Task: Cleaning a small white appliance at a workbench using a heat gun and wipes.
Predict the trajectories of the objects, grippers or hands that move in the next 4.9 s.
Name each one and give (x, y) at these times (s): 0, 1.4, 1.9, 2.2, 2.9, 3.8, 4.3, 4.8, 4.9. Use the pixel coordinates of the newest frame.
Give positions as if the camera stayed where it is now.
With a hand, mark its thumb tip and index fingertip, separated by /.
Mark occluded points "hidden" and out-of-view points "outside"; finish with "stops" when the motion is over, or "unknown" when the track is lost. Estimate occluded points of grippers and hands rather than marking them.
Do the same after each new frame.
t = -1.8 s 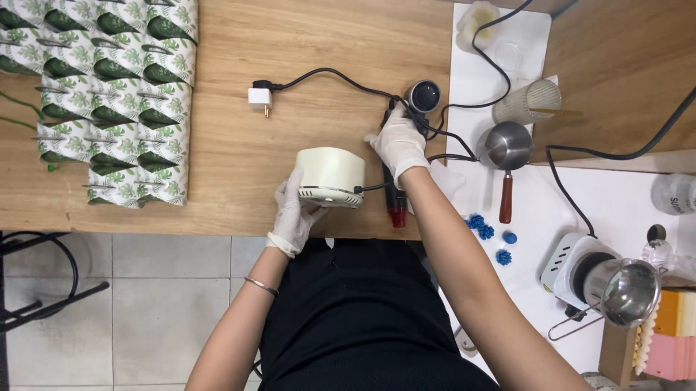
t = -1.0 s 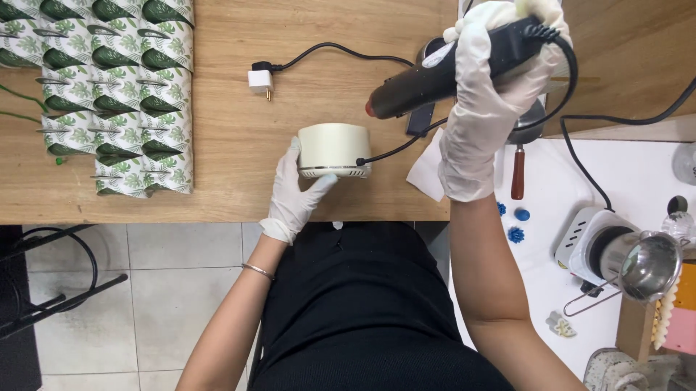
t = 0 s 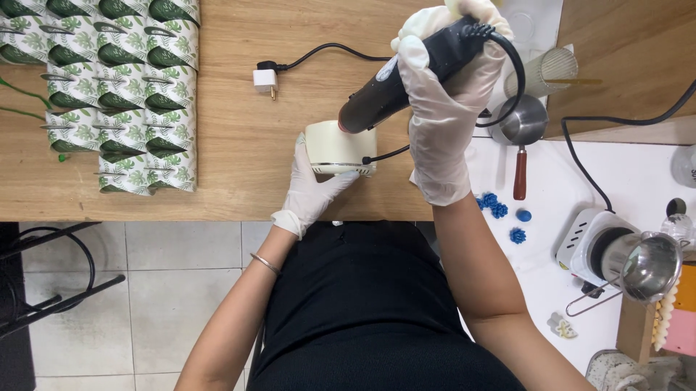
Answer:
black heat gun with red nozzle: (411, 76) (460, 90) (462, 95) (457, 92) (364, 61) (376, 55) (418, 68) (368, 54) (365, 61)
left hand: (358, 174)/(319, 130) (351, 172)/(298, 141) (351, 170)/(299, 141) (348, 171)/(300, 141) (341, 167)/(268, 143) (342, 168)/(256, 144) (344, 170)/(261, 142) (342, 175)/(267, 145) (342, 175)/(271, 144)
right hand: (406, 46)/(457, 13) (509, 49)/(537, 40) (513, 55)/(548, 42) (507, 49)/(546, 35) (347, 41)/(379, 13) (375, 11)/(365, 2) (435, 23)/outside (312, 39)/(314, 15) (308, 60)/(311, 41)

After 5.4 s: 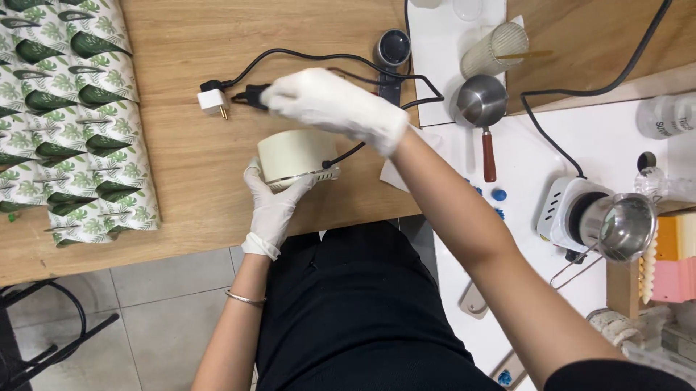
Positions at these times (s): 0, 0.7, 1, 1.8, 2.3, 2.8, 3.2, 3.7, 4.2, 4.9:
small cream electric warmer with black cord: (297, 159) (307, 149) (300, 150) (309, 146) (301, 150) (322, 141) (340, 147) (333, 143) (345, 146) (341, 143)
white paper wipe: (400, 172) (369, 171) (324, 145) (284, 138) (295, 128) (326, 119) (359, 132) (367, 137) (374, 143) (419, 161)
left hand: (312, 178)/(262, 154) (322, 172)/(277, 151) (321, 171)/(257, 134) (310, 171)/(272, 134) (311, 153)/(273, 132) (353, 158)/(294, 120) (343, 152)/(306, 117) (369, 172)/(303, 118) (343, 159)/(309, 135) (353, 173)/(310, 140)
right hand: (283, 103)/(275, 104) (380, 151)/(387, 145) (330, 138)/(338, 104) (280, 178)/(250, 166) (286, 142)/(322, 92) (309, 126)/(348, 89) (322, 164)/(322, 127) (317, 100)/(345, 87) (335, 178)/(329, 146) (414, 159)/(408, 138)

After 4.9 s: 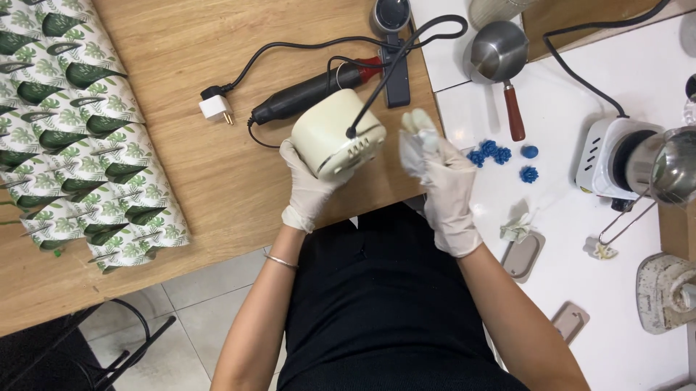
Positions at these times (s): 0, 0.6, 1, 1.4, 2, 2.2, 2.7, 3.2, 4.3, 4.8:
small cream electric warmer with black cord: (338, 135) (367, 186) (375, 178) (351, 144) (347, 148) (330, 148) (341, 145) (336, 149) (370, 158) (354, 165)
white paper wipe: (414, 152) (382, 142) (358, 136) (408, 134) (423, 142) (428, 145) (444, 153) (386, 141) (438, 118) (408, 146)
left hand: (355, 165)/(306, 137) (373, 211)/(375, 166) (369, 215)/(335, 153) (362, 181)/(314, 136) (368, 172)/(300, 148) (352, 166)/(287, 154) (356, 179)/(300, 151) (361, 176)/(308, 153) (370, 190)/(356, 156) (364, 197)/(322, 170)
right hand: (416, 143)/(406, 120) (359, 193)/(317, 175) (353, 135)/(335, 137) (399, 150)/(401, 118) (356, 153)/(376, 108) (333, 174)/(367, 123) (448, 135)/(445, 112) (378, 154)/(378, 128) (430, 142)/(428, 111) (410, 118)/(400, 116)

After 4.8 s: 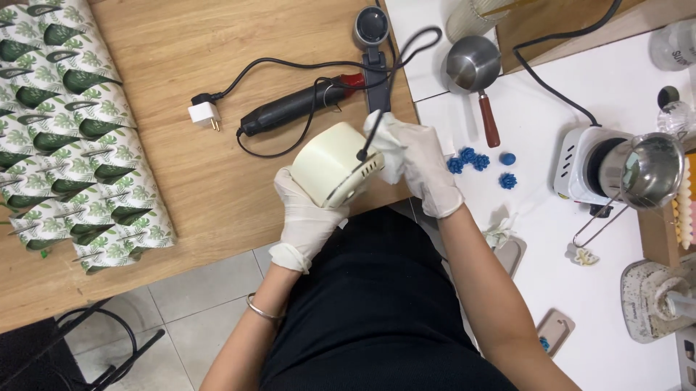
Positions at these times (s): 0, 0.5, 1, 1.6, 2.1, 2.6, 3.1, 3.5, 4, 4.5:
small cream electric warmer with black cord: (336, 165) (320, 154) (325, 167) (331, 199) (444, 176) (379, 166) (361, 103) (362, 90) (345, 59) (255, 55)
white paper wipe: (386, 147) (431, 162) (431, 184) stops
left hand: (348, 197)/(307, 171) (308, 171)/(313, 166) (284, 179)/(258, 155) (380, 127)/(444, 109) (371, 53)/(403, 38) (255, 86)/(264, 70) (302, 176)/(310, 158) (376, 176)/(299, 109) (364, 128)/(300, 78) (260, 106)/(253, 79)
right hand: (390, 123)/(381, 122) (444, 159)/(459, 144) (324, 212)/(351, 118) (342, 230)/(309, 160) (408, 235)/(467, 128) (376, 212)/(378, 113) (319, 160)/(436, 18) (331, 123)/(429, 33) (448, 147)/(472, 82) (354, 193)/(342, 180)

